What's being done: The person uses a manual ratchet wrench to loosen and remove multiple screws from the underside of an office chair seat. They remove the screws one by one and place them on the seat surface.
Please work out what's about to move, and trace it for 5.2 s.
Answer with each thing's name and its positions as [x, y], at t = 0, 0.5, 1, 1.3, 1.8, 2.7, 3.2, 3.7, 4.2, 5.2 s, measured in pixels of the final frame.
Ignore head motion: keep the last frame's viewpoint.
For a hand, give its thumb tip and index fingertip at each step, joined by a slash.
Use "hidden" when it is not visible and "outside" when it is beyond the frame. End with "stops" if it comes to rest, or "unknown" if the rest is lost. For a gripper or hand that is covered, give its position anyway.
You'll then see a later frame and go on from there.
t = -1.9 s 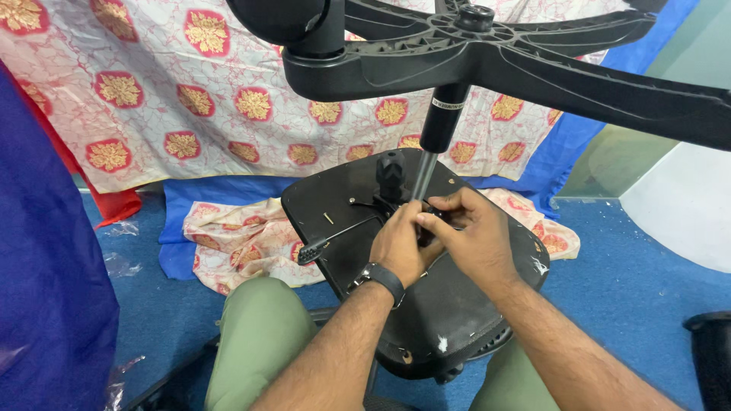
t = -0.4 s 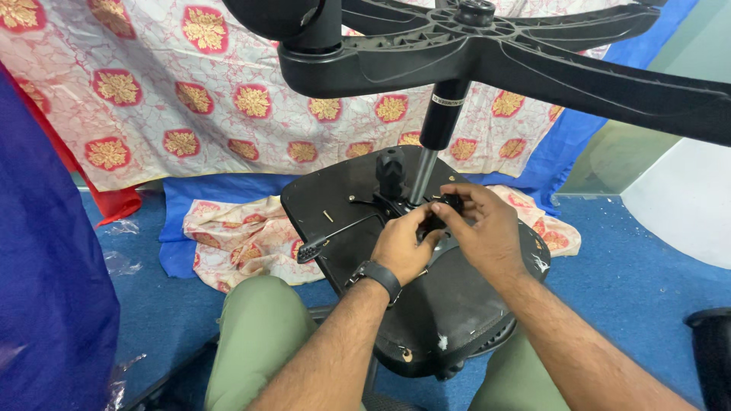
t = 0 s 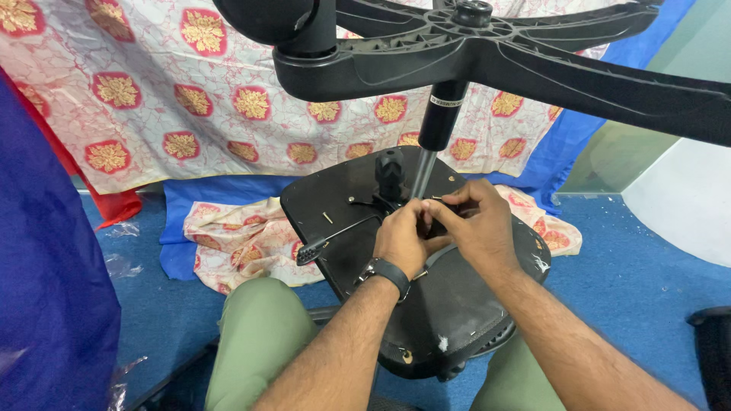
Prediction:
left hand: [453, 240]/[424, 223] [438, 236]/[427, 213] [441, 234]/[430, 211] [446, 242]/[424, 224] [446, 241]/[439, 222] [437, 231]/[433, 209] [434, 232]/[421, 222] [445, 237]/[433, 222] [453, 226]/[439, 198] [451, 238]/[428, 218]
right hand: [429, 207]/[450, 206] [438, 208]/[436, 192] [426, 210]/[431, 194] [429, 212]/[436, 202] [428, 216]/[442, 205] [440, 204]/[434, 188] [418, 224]/[421, 197] [420, 215]/[451, 205] [444, 205]/[457, 193] [430, 219]/[437, 202]

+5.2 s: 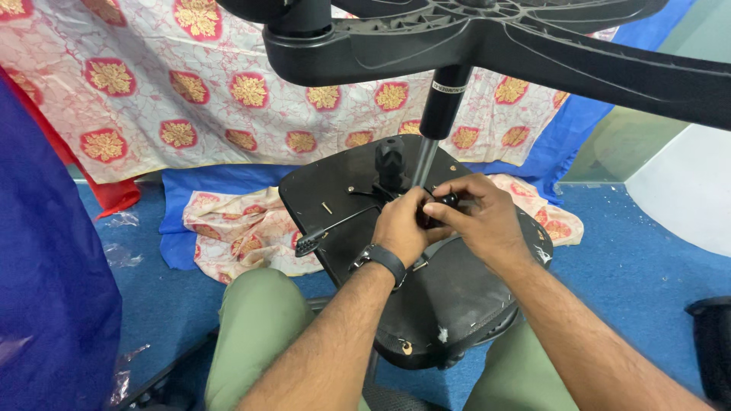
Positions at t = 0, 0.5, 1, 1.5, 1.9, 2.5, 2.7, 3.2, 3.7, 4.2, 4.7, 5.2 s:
left hand: [453, 230]/[429, 210] [433, 226]/[411, 216] [417, 261]/[415, 238] [418, 261]/[413, 248] [420, 262]/[413, 250] [418, 260]/[416, 249] [412, 259]/[417, 249] [412, 259]/[415, 253] [416, 263]/[416, 252] [409, 267]/[413, 244] stops
right hand: [431, 210]/[439, 193] [426, 222]/[421, 191] [425, 222]/[437, 194] [425, 215]/[423, 190] [426, 214]/[434, 192] [427, 203]/[439, 191] [433, 200]/[454, 193] [422, 207]/[441, 192] [426, 204]/[445, 190] [446, 201]/[445, 180] [437, 210]/[450, 189] [434, 214]/[448, 190]

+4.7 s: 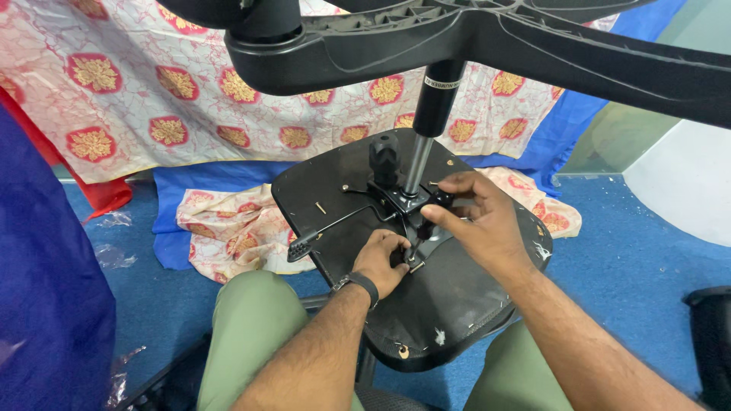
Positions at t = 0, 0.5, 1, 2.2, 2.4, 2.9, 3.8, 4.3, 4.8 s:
left hand: [406, 268]/[407, 245] [405, 270]/[406, 246] [406, 271]/[407, 247] [406, 271]/[407, 249] [407, 271]/[408, 248] [399, 258]/[399, 233] [453, 199]/[442, 174] [448, 203]/[441, 175] [448, 205]/[438, 182]

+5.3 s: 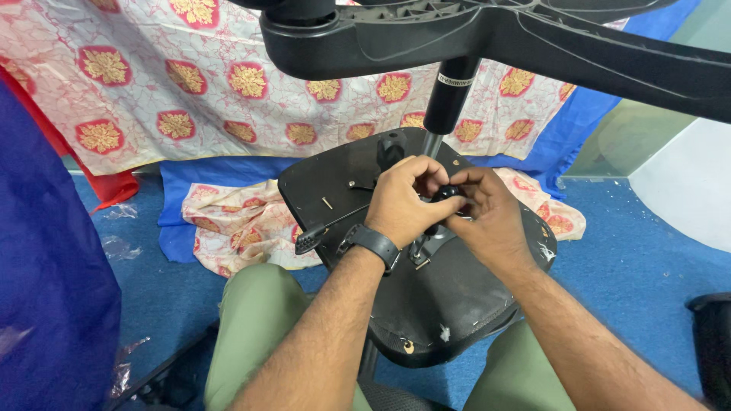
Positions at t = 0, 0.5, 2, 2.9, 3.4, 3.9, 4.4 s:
left hand: [458, 202]/[443, 186] [451, 194]/[449, 180] [453, 200]/[447, 182] [452, 199]/[441, 182] [452, 198]/[442, 178] [450, 195]/[448, 175] [448, 193]/[445, 171]

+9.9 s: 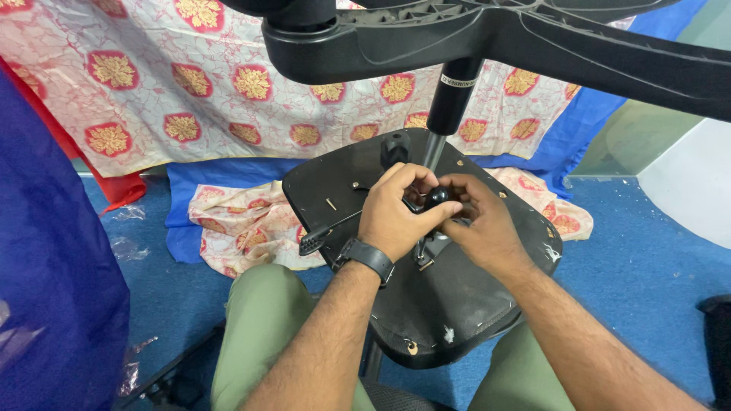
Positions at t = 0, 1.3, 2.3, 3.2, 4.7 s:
right hand: [436, 220]/[441, 181] [435, 220]/[446, 183] [441, 217]/[451, 178] [440, 213]/[454, 173] [440, 215]/[450, 180]

